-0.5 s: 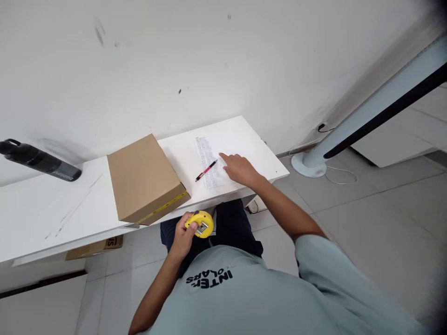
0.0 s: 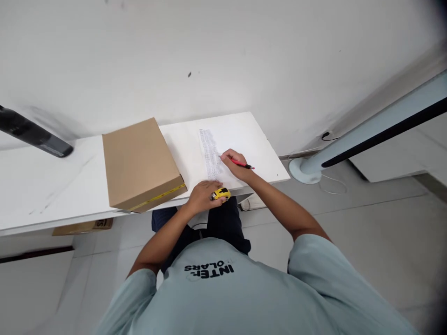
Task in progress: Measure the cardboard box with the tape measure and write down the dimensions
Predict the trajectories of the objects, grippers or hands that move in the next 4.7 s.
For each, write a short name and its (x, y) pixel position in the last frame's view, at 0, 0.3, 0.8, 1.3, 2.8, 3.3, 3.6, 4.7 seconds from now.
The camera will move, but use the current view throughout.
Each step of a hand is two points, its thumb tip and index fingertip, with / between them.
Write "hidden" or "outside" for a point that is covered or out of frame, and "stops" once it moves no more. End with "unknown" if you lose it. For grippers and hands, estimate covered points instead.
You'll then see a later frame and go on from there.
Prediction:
yellow tape measure: (221, 195) (222, 196) (224, 196) (224, 195) (226, 195) (225, 195) (225, 194) (204, 217)
red and black pen: (240, 163) (237, 170) (241, 169) (242, 167) (246, 167) (244, 165) (245, 166) (226, 161)
left hand: (223, 200)/(224, 189) (225, 201)/(225, 189) (227, 199)/(225, 190) (227, 200)/(226, 190) (227, 199)/(227, 189) (228, 199)/(227, 188) (227, 199)/(227, 188) (208, 231)/(204, 212)
right hand: (219, 154)/(218, 159) (222, 170)/(220, 165) (224, 172)/(227, 176) (226, 172)/(228, 175) (229, 170)/(232, 174) (230, 171)/(233, 174) (231, 170)/(234, 174) (233, 158)/(228, 152)

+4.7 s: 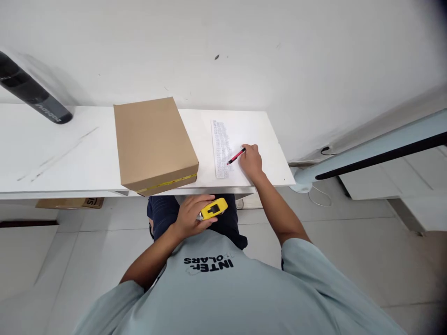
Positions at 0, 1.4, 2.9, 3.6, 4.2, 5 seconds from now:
yellow tape measure: (214, 208) (217, 154) (212, 173) (220, 205) (228, 197) (212, 209)
cardboard box with yellow tape: (154, 146) (154, 146) (154, 146) (155, 151) (158, 159) (155, 163)
left hand: (216, 223)/(214, 204) (81, 201)/(79, 193) (144, 201)/(135, 195) (206, 192)/(197, 165) (150, 198)/(155, 182) (196, 215)/(196, 189)
right hand: (244, 155)/(239, 148) (212, 166)/(214, 150) (210, 178)/(210, 160) (222, 207)/(219, 201) (229, 199)/(227, 194) (217, 220)/(210, 204)

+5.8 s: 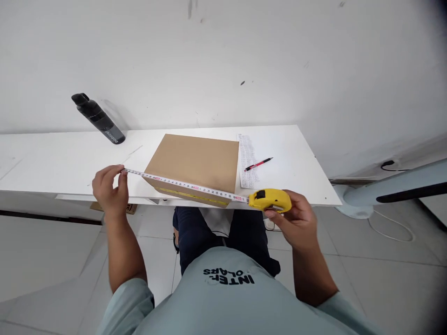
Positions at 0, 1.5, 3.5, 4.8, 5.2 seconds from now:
yellow tape measure: (270, 200) (263, 186) (278, 197) (293, 235) (288, 207)
cardboard box with yellow tape: (196, 168) (196, 168) (196, 168) (217, 178) (213, 171)
left hand: (126, 173)/(125, 168) (156, 189)/(157, 176) (204, 215)/(204, 215) (151, 210)/(162, 183) (171, 214)/(163, 185)

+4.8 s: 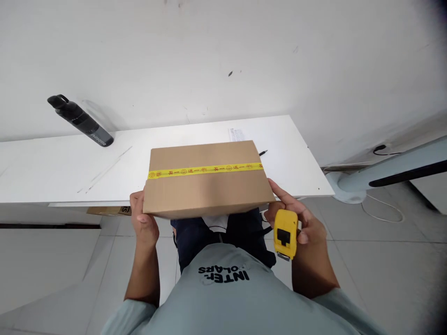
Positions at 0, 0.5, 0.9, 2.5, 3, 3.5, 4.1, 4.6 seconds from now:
yellow tape measure: (286, 233) (280, 206) (250, 223) (213, 205) (220, 194) (219, 208) (219, 209) (224, 225)
left hand: (138, 219)/(151, 187) (159, 222)/(149, 192) (225, 234)/(231, 240) (230, 127)/(223, 135) (226, 133)/(224, 137) (225, 145)/(225, 146) stops
right hand: (299, 238)/(265, 183) (287, 216)/(280, 170) (251, 237)/(248, 202) (196, 215)/(199, 205) (206, 201)/(212, 193) (201, 220)/(213, 207) (205, 224)/(213, 207) (209, 242)/(214, 231)

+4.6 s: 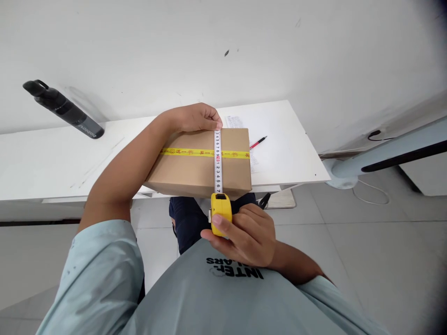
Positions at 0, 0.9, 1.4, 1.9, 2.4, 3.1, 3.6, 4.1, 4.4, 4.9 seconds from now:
yellow tape measure: (221, 214) (259, 212) (274, 216) (284, 225) (266, 190) stops
red and black pen: (257, 143) (257, 143) (257, 143) (257, 143) (268, 133) (282, 159) stops
left hand: (218, 131)/(218, 131) (218, 189)/(224, 174) (268, 256)/(259, 200) (277, 233)/(291, 213) (261, 195)/(271, 184) (260, 193)/(267, 181) stops

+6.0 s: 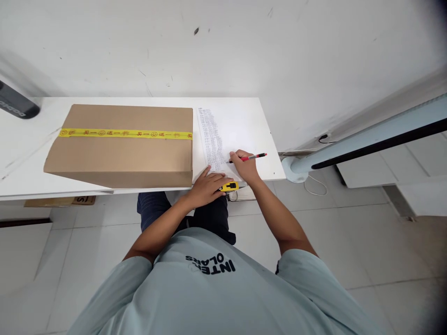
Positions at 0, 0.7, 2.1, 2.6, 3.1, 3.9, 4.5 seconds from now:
yellow tape measure: (230, 187) (228, 187) (185, 216) (188, 213) (248, 164) (210, 149) (211, 151)
red and black pen: (248, 158) (246, 160) (212, 159) (212, 159) (212, 159) hidden hidden
left hand: (225, 193)/(232, 180) (223, 193)/(231, 180) (182, 236)/(182, 201) (176, 225)/(172, 216) (5, 171)/outside (25, 157)/(46, 141) (31, 152)/(56, 140)
right hand: (228, 151)/(234, 163) (232, 151)/(234, 164) (185, 229)/(188, 210) (187, 228)/(181, 204) (245, 174)/(247, 156) (208, 160)/(212, 143) (208, 162)/(213, 145)

